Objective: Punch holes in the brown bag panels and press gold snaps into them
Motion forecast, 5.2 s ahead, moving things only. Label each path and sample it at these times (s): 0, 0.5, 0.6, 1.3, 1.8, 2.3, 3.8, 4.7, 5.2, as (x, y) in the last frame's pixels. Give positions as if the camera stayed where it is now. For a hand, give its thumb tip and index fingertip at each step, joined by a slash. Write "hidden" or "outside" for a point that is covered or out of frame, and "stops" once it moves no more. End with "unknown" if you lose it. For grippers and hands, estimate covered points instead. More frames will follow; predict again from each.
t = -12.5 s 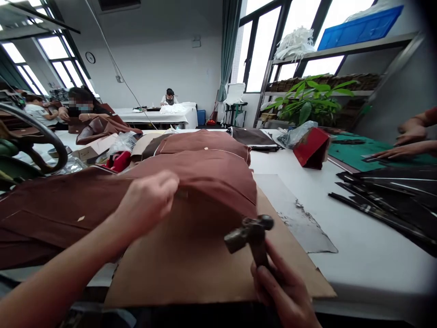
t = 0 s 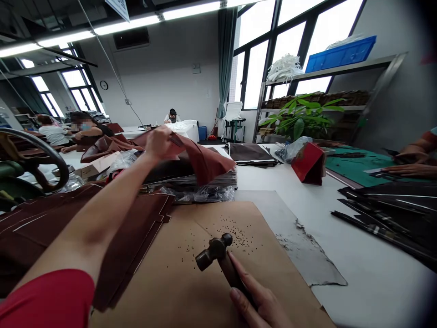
brown bag panel: (191, 155) (103, 239) (103, 239) hidden hidden hidden hidden hidden hidden
stack of brown bag panels: (82, 237) (82, 237) (82, 237) (63, 206) (56, 211) (62, 184) (85, 206) (112, 174) (121, 180)
left hand: (170, 139)/(171, 141) outside outside (28, 222)/(14, 244) outside outside/(17, 190) (30, 212)/(48, 217) (5, 256)/outside (25, 235)/(25, 241)

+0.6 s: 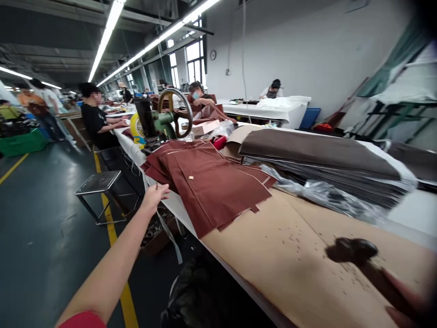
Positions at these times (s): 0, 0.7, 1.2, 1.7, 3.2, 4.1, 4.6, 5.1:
stack of brown bag panels: (205, 189) (198, 151) (196, 154) (209, 139) (207, 160) (226, 138) (236, 146) (213, 154)
left hand: (172, 185)/(163, 190) (188, 152)/(180, 162) (158, 155)/(161, 165) (177, 121)/(182, 130) (186, 146)/(191, 153) (170, 166)/(166, 174) (188, 159)/(184, 163) (188, 154)/(190, 160)

